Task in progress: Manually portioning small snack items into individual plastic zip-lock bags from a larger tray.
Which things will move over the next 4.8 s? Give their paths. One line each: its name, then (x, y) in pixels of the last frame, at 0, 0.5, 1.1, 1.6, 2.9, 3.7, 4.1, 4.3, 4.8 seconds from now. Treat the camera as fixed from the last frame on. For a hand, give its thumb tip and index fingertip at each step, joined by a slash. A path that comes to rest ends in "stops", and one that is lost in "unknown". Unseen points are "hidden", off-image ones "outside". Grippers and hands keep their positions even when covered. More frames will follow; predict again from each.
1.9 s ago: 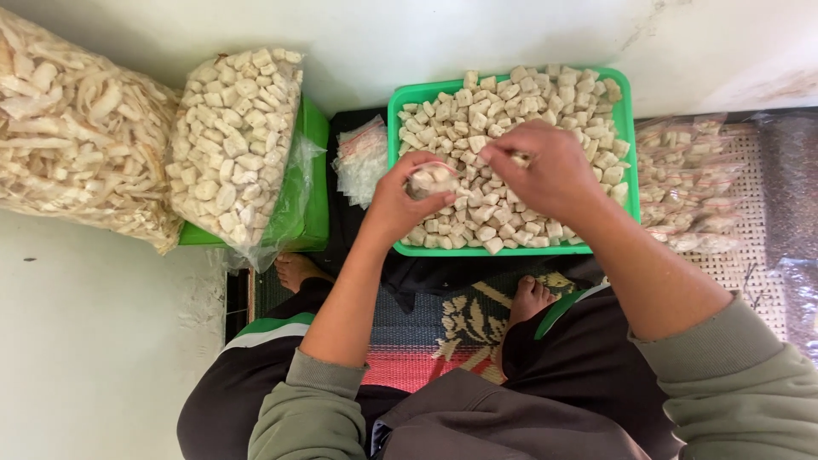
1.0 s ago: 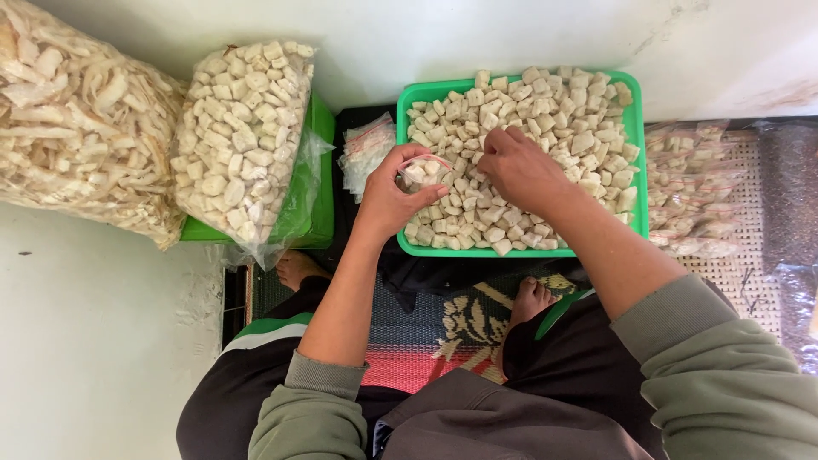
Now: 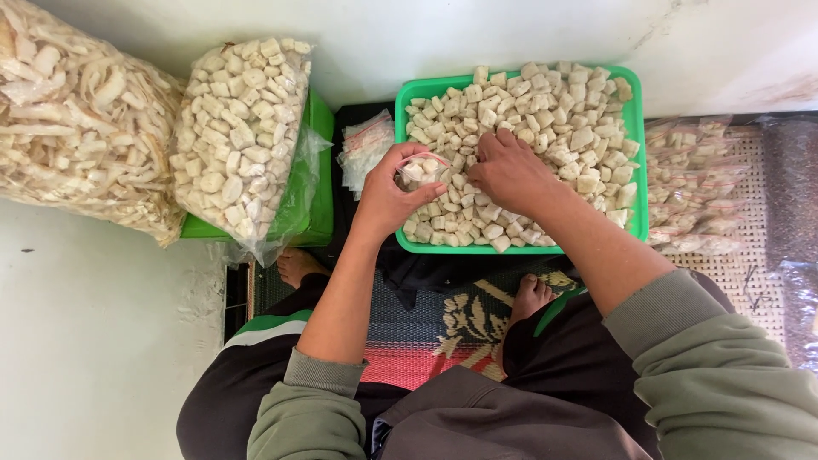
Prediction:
small clear zip-lock bag of snack cubes: (422, 171) (419, 171) (421, 172) (424, 173) (444, 179) (467, 195) (468, 197) (466, 197) (462, 194)
left hand: (448, 189)/(427, 150) (447, 187)/(425, 149) (447, 189)/(427, 150) (449, 191)/(431, 153) (470, 199)/(454, 159) (489, 222)/(479, 175) (488, 224)/(481, 171) (489, 227)/(480, 167) (480, 222)/(474, 167)
right hand: (478, 184)/(481, 181) (468, 195)/(473, 191) (479, 207)/(469, 196) (498, 177)/(493, 190) (514, 163)/(510, 154) (485, 188)/(480, 183) (482, 186)/(477, 187) (482, 183)/(481, 181) (485, 187)/(481, 180)

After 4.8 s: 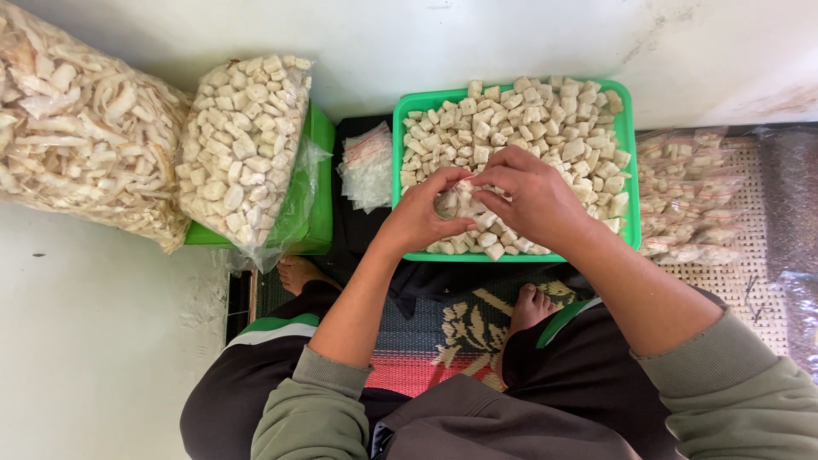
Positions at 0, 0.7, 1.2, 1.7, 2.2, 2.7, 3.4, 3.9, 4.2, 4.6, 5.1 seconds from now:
small clear zip-lock bag of snack cubes: (459, 201) (463, 199) (466, 198) (461, 203) (473, 208) (468, 215) (477, 213) (476, 221) stops
left hand: (477, 228)/(471, 174) (484, 225)/(476, 176) (484, 222)/(472, 172) (485, 224)/(476, 177) (476, 206)/(475, 179) (467, 187)/(473, 179) (481, 229)/(481, 182) (473, 239)/(479, 190) stops
right hand: (480, 193)/(476, 187) (489, 192)/(489, 191) (499, 190)/(482, 178) (478, 209)/(467, 193) (484, 196)/(480, 194) (483, 205)/(483, 193) (495, 198)/(492, 190) (502, 206)/(493, 200) (498, 216)/(485, 207) (487, 223)/(477, 206) (490, 225)/(491, 208)

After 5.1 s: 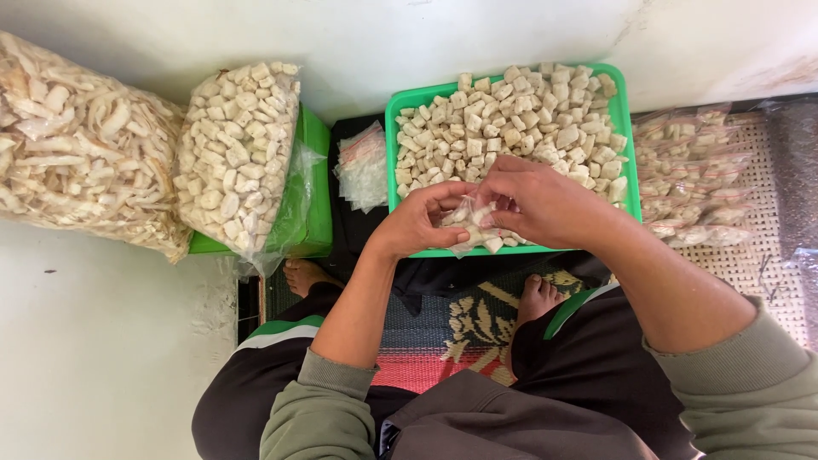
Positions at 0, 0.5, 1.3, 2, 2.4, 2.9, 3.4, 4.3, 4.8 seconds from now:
small clear zip-lock bag of snack cubes: (470, 222) (468, 222) (468, 219) (469, 216) (471, 217) (470, 208) (465, 200) (465, 190) (471, 193)
left hand: (469, 242)/(477, 192) (467, 235)/(474, 188) (469, 236)/(474, 190) (469, 223)/(472, 184) (466, 211)/(472, 185) (476, 225)/(480, 184) (485, 212)/(479, 169) (482, 219)/(468, 158) (469, 192)/(467, 174)
right hand: (485, 222)/(485, 204) (481, 210)/(481, 204) (485, 210)/(481, 200) (489, 204)/(482, 201) (493, 196)/(480, 196) (490, 199)/(485, 194) (486, 202)/(478, 190) (487, 200)/(483, 182) (479, 199)/(481, 177)

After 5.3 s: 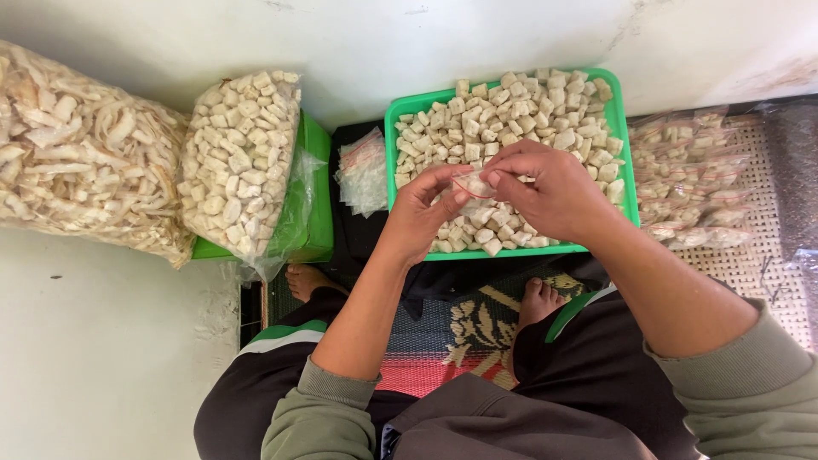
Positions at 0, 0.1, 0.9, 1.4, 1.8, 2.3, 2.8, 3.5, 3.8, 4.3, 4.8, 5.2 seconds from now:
small clear zip-lock bag of snack cubes: (472, 190) (470, 193) (460, 189) (463, 195) (458, 192) (449, 220) (457, 204) (464, 204) stops
pale snack cube: hidden (480, 189) (508, 165) hidden hidden hidden hidden hidden hidden hidden hidden hidden
left hand: (470, 194)/(467, 172) (478, 203)/(471, 173) (447, 181)/(444, 169) (455, 180)/(452, 170) (440, 191)/(447, 161) (425, 206)/(467, 178) (461, 233)/(460, 168) (470, 201)/(472, 182) (458, 184)/(467, 185) (463, 183)/(475, 176) (462, 194)/(475, 178) (455, 194)/(476, 177)
right hand: (497, 174)/(488, 175) (493, 180)/(485, 181) (515, 182)/(521, 162) (481, 191)/(480, 180) (486, 200)/(479, 162) (467, 222)/(463, 205) (480, 196)/(486, 197) (487, 194)/(486, 186) (479, 194)/(480, 167) (481, 186)/(480, 175) (486, 195)/(483, 185) (481, 200)/(481, 184)

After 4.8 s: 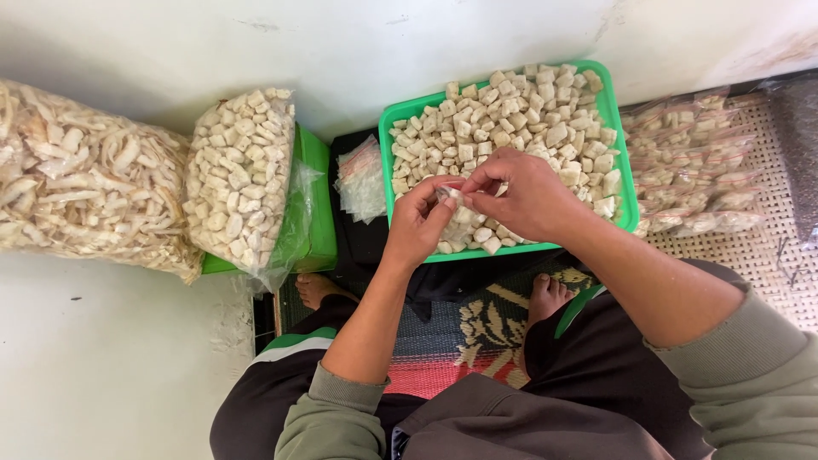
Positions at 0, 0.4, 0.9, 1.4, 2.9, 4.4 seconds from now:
small clear zip-lock bag of snack cubes: (458, 215) (457, 217) (459, 220) (454, 208) (518, 138) (498, 105)
left hand: (452, 201)/(464, 185) (445, 202)/(465, 184) (449, 194)/(468, 190) (447, 188)/(457, 187) (302, 270)/(289, 241) (342, 287)/(324, 258)
right hand: (474, 202)/(471, 192) (470, 206)/(469, 191) (469, 199)/(464, 200) (474, 189)/(472, 177) (527, 127)/(523, 130) (525, 91)/(504, 90)

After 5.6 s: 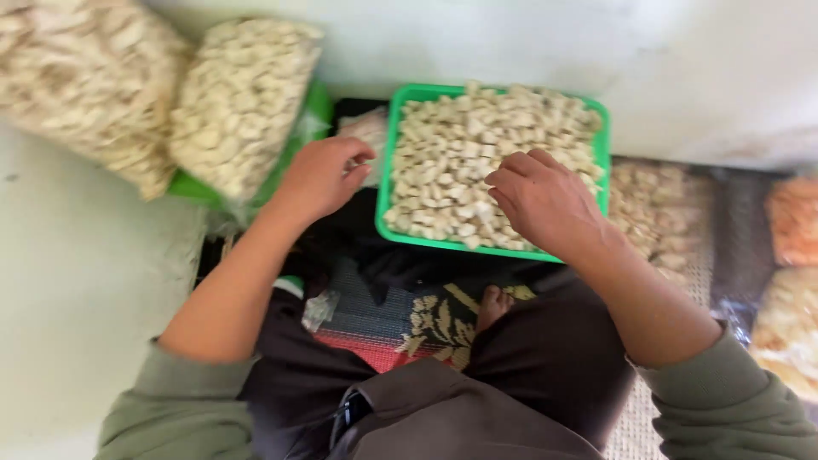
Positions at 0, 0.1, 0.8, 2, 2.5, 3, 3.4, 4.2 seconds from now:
empty clear zip-lock bag with red strip: hidden hidden hidden hidden (451, 173) (456, 158) (460, 150) (478, 142)
left hand: (364, 171)/(367, 160) (377, 166)/(382, 157) (431, 164)/(423, 158) (439, 125)/(432, 140) (458, 149)/(465, 140) (445, 148)/(445, 135) (444, 123)/(436, 109) (467, 136)/(465, 141)
right hand: (492, 190)/(499, 187) (493, 188)/(502, 186) (476, 222)/(478, 216) (479, 194)/(478, 191) (461, 175)/(466, 157) (464, 165)/(479, 158) (477, 163)/(485, 155) (495, 173)/(503, 170)

